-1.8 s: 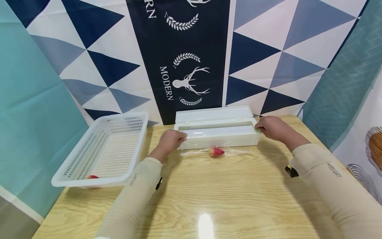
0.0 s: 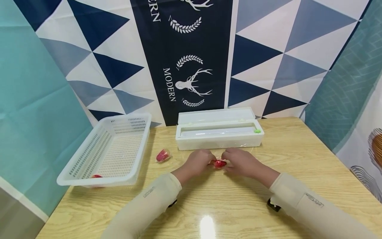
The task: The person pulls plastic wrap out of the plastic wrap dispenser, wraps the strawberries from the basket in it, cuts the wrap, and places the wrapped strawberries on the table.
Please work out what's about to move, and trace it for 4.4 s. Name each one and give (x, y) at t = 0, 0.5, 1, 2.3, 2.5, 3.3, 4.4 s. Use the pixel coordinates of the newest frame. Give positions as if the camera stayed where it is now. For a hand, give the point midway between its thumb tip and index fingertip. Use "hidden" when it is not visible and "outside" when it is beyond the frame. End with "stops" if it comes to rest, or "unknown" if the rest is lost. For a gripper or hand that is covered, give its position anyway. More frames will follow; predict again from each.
red strawberry: (219, 163) (220, 174) (219, 176) (219, 169) (217, 167) (220, 164) (217, 159)
clear plastic wrap sheet: (220, 163) (220, 173) (218, 175) (218, 167) (217, 166) (220, 164) (220, 160)
left hand: (221, 164) (223, 174) (221, 173) (222, 164) (222, 162) (223, 164) (222, 160)
right hand: (231, 166) (228, 175) (227, 178) (226, 166) (223, 164) (225, 159) (232, 163)

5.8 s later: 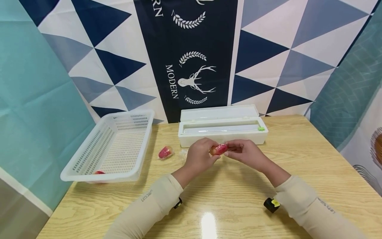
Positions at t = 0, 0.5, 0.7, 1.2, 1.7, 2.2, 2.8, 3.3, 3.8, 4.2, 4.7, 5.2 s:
red strawberry: (219, 149) (225, 148) (226, 148) (228, 153) (231, 155) (235, 156) (228, 150) (225, 153) (224, 153) (226, 152) (226, 153) (222, 150)
clear plastic wrap sheet: (218, 150) (223, 148) (224, 148) (220, 153) (222, 156) (223, 157) (222, 150) (222, 151) (220, 153) (222, 152) (222, 152) (218, 150)
left hand: (225, 152) (231, 151) (227, 147) (217, 153) (216, 158) (210, 150) (220, 150) (226, 152) (225, 153) (220, 150) (222, 151) (225, 151)
right hand: (231, 150) (230, 150) (232, 148) (233, 153) (236, 154) (238, 154) (233, 151) stops

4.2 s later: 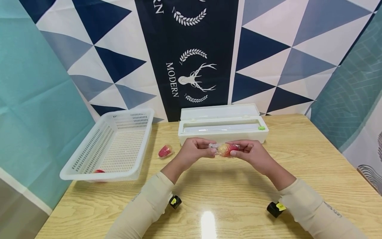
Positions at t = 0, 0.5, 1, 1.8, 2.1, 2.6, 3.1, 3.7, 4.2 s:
red strawberry: (227, 149) (227, 150) (223, 148) (215, 149) (197, 150) (175, 158) (168, 157) stops
clear plastic wrap sheet: (223, 149) (223, 149) (219, 148) (214, 149) (196, 150) (174, 158) (168, 157) (169, 160) (169, 161)
left hand: (222, 148) (224, 148) (226, 148) (221, 150) (204, 151) (181, 159) (173, 157) (175, 161) (176, 161)
right hand: (235, 149) (233, 150) (232, 148) (232, 148) (238, 147) (245, 145) (246, 146) (246, 148) (245, 149)

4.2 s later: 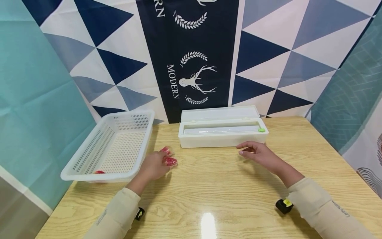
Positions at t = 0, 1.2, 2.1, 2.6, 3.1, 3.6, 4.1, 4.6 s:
left hand: (176, 162) (196, 128) (198, 133) (196, 130) (201, 132) (205, 131) (199, 129) (199, 127)
right hand: (245, 151) (259, 126) (262, 128) (262, 130) (261, 130) (260, 121) stops

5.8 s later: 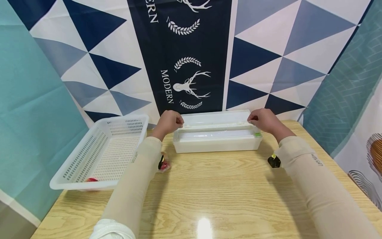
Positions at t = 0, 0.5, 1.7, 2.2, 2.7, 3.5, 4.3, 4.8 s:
clear plastic wrap sheet: (216, 129) (216, 126) (216, 117) (216, 113) (217, 110) (218, 117) (220, 169) (221, 171)
left hand: (188, 125) (186, 119) (182, 102) (180, 97) (178, 91) (176, 103) (183, 199) (185, 213)
right hand: (256, 122) (257, 116) (260, 99) (262, 93) (265, 86) (277, 102) (278, 201) (278, 207)

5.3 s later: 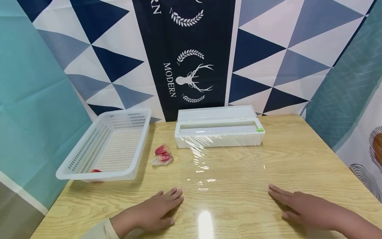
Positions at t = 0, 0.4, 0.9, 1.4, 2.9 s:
left hand: (186, 209) (183, 207) (193, 193) (190, 201) (162, 178)
right hand: (279, 202) (285, 197) (285, 201) (277, 194) (281, 201)

